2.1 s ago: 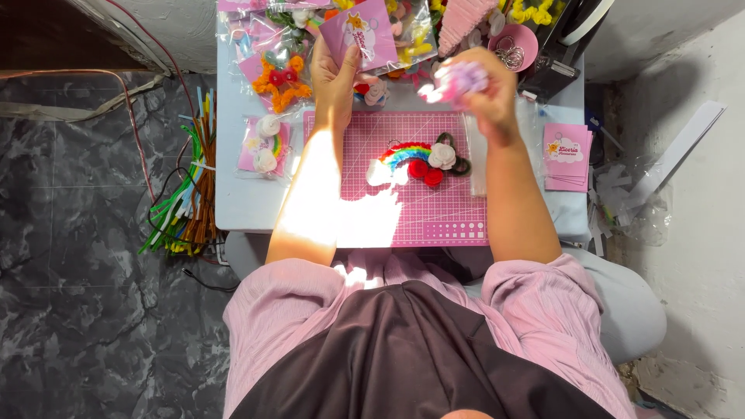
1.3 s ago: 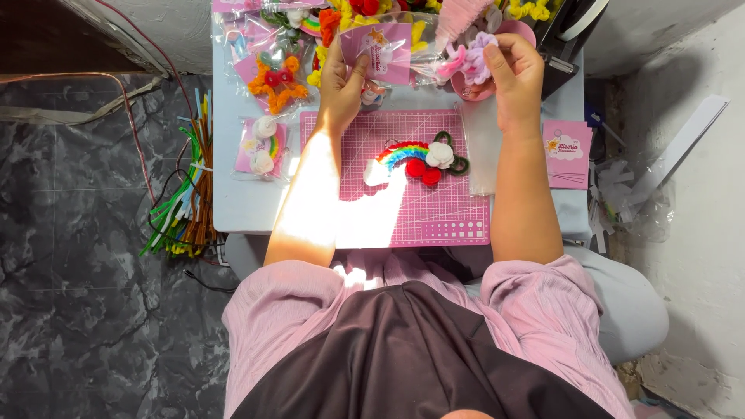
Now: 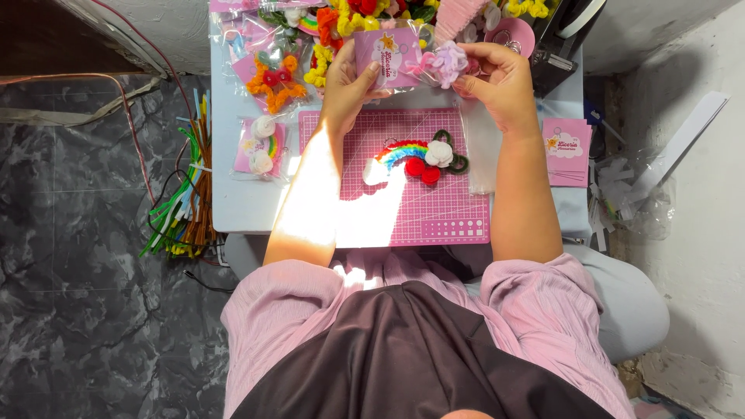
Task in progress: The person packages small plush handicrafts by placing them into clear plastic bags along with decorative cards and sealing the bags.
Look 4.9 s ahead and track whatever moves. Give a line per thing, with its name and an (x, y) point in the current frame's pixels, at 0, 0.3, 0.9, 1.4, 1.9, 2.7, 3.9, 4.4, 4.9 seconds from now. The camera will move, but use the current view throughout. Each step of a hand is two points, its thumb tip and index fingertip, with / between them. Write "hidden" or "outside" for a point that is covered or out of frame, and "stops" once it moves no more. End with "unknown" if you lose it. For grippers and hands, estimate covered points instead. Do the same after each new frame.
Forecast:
clear plastic bag with pink card: (391, 58) (391, 59) (394, 56) (401, 67) (403, 71) (400, 70) (404, 83) stops
lilac plush flower with pink bow: (443, 63) (444, 67) (442, 59) (438, 67) (431, 73) (416, 74) (411, 82) stops
left hand: (377, 64)/(358, 34) (378, 65)/(355, 33) (379, 63)/(367, 29) (386, 74)/(364, 43) (393, 81)/(386, 45) (403, 94)/(384, 42) (379, 69)/(399, 67) (407, 109)/(413, 74) (403, 97)/(402, 67)
right hand: (451, 79)/(458, 48) (452, 83)/(459, 54) (457, 71)/(461, 57) (458, 71)/(460, 62) (454, 76)/(454, 65) (435, 81)/(442, 72) (442, 89)/(437, 69) (421, 102)/(424, 87) (419, 97)/(419, 81)

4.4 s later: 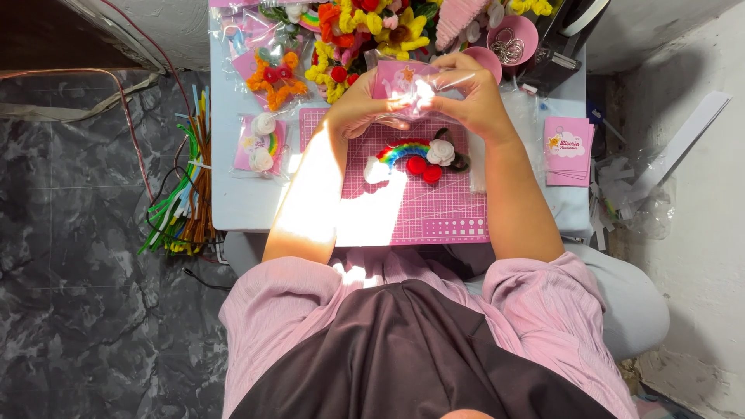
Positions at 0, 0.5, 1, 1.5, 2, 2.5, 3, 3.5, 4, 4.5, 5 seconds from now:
clear plastic bag with pink card: (405, 85) (402, 81) (402, 78) (404, 82) (401, 79) (394, 63) (413, 118) (403, 118) (427, 89) (422, 85) (419, 83)
lilac plush flower with pink bow: (410, 87) (409, 83) (409, 80) (410, 84) (407, 79) (399, 64) (414, 120) (406, 120) (429, 90) (425, 85) (421, 82)
left hand: (410, 108)/(416, 72) (406, 96)/(405, 65) (404, 95)/(403, 63) (409, 104)/(414, 70) (403, 97)/(403, 64) (397, 76)/(388, 44) (389, 66)/(407, 52) (396, 62)/(404, 63) (412, 83)/(407, 70) (400, 67)/(403, 70) (391, 61)/(399, 62)
right hand: (425, 101)/(427, 86) (423, 97)/(423, 80) (429, 98)/(437, 68) (423, 92)/(427, 78) (433, 82)/(435, 75) (482, 73)/(439, 55) (440, 101)/(446, 103) (434, 90)/(440, 90) (466, 57)/(465, 56) stops

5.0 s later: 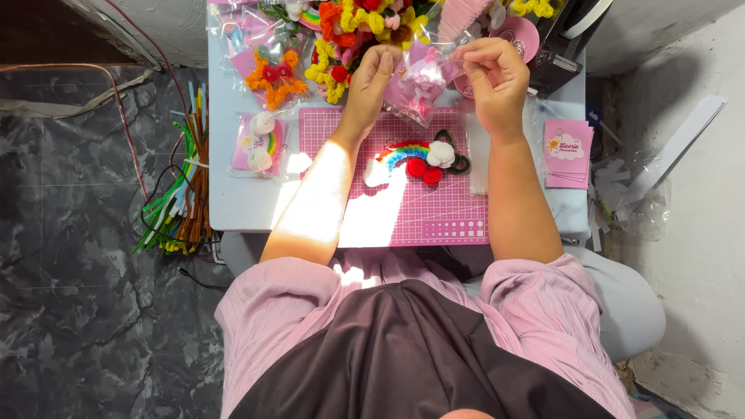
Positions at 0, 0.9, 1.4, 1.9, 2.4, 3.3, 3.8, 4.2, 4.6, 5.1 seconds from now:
clear plastic bag with pink card: (419, 83) (408, 87) (411, 77) (410, 91) (415, 103) (417, 91) (413, 103) (417, 106) (425, 104) (421, 85)
lilac plush flower with pink bow: (421, 81) (408, 91) (412, 80) (411, 95) (415, 110) (418, 97) (414, 110) (418, 114) (427, 108) (422, 91)
left hand: (391, 60)/(399, 62) (393, 59)/(399, 62) (390, 57)/(396, 52) (388, 56)/(395, 58) (392, 56)/(394, 65) (397, 62)/(397, 73) (397, 61)/(382, 39) (394, 62)/(395, 55) (390, 56)/(400, 80) (400, 66)/(402, 74)
right hand: (466, 58)/(467, 62) (431, 73)/(437, 68) (447, 63)/(445, 54) (449, 62)/(447, 60) (449, 63)/(447, 59) (449, 67)/(444, 69) (448, 68)/(459, 43) (451, 66)/(458, 45) (458, 61)/(471, 41) (452, 67)/(462, 45)

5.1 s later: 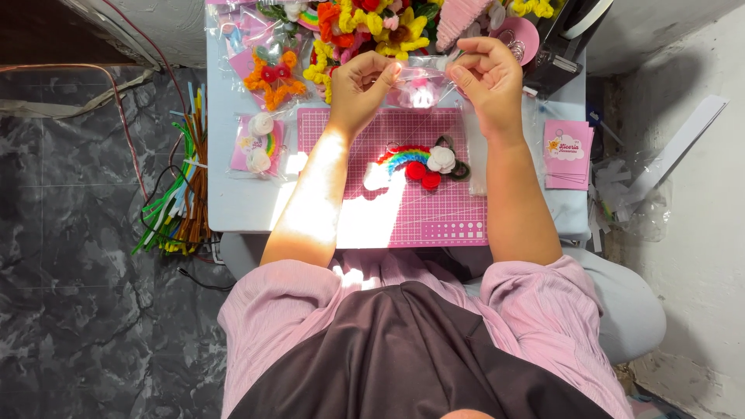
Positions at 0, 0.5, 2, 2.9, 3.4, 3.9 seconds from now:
clear plastic bag with pink card: (419, 86) (417, 87) (425, 82) (430, 49) (423, 52) (422, 52)
left hand: (398, 68)/(400, 75) (398, 67)/(396, 85) (406, 95)/(411, 80) (420, 92)/(394, 46) (405, 80)/(390, 53) (407, 83)/(396, 76)
right hand: (450, 68)/(461, 45) (447, 71)/(442, 80) (444, 85)/(432, 59) (454, 66)/(453, 49) (446, 70)/(445, 55) (449, 72)/(458, 76)

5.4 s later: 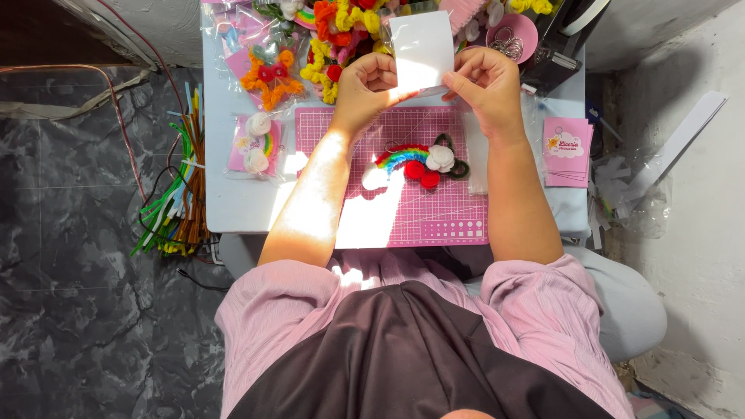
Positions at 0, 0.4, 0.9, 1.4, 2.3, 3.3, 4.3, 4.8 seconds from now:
clear plastic bag with pink card: (421, 51) (419, 51) (414, 45) (411, 43) (407, 41) (408, 42) (411, 40) (414, 37)
piece of clear tape: hidden hidden hidden (561, 58) (562, 63) (544, 93) (418, 80) (416, 80)
left hand: (417, 91)/(401, 75) (404, 87)/(390, 78) (405, 77)/(387, 74) (402, 75)/(382, 72) (399, 72)/(380, 69) (400, 73)/(381, 69) (406, 71)/(385, 73) (414, 76)/(394, 77)
right hand: (443, 77)/(458, 82) (443, 78)/(461, 67) (573, 27)/(566, 33) (576, 39)/(573, 58) (567, 68)/(567, 76) (552, 92)/(553, 93) (424, 78)/(442, 52) (423, 75)/(446, 55)

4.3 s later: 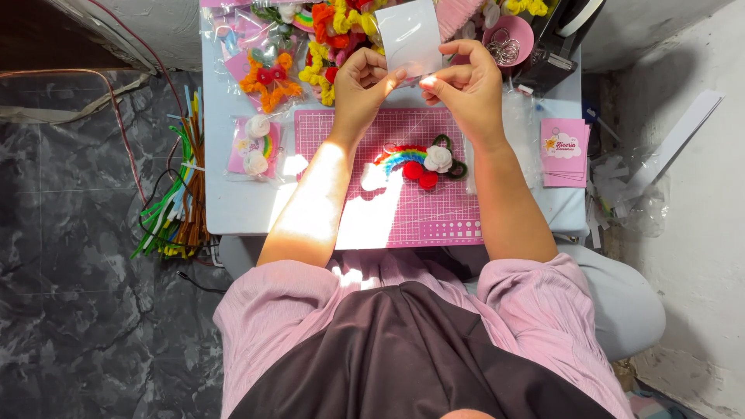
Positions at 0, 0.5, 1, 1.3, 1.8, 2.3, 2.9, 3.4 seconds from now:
clear plastic bag with pink card: (410, 41) (413, 38) (416, 40) (417, 40) (411, 38) (413, 47) (425, 71) (436, 46)
left hand: (405, 71)/(384, 74) (413, 77)/(393, 78) (416, 84)/(401, 84) (414, 84)/(401, 83) (405, 75)/(390, 76) (401, 72)/(385, 74) (409, 90)/(394, 82) (384, 58)/(382, 48)
right hand: (423, 79)/(441, 53) (421, 75)/(445, 55) (420, 78)/(449, 56) (417, 77)/(446, 60) (415, 76)/(443, 65) (451, 76)/(469, 24) (475, 82)/(454, 28) (439, 68)/(440, 59)

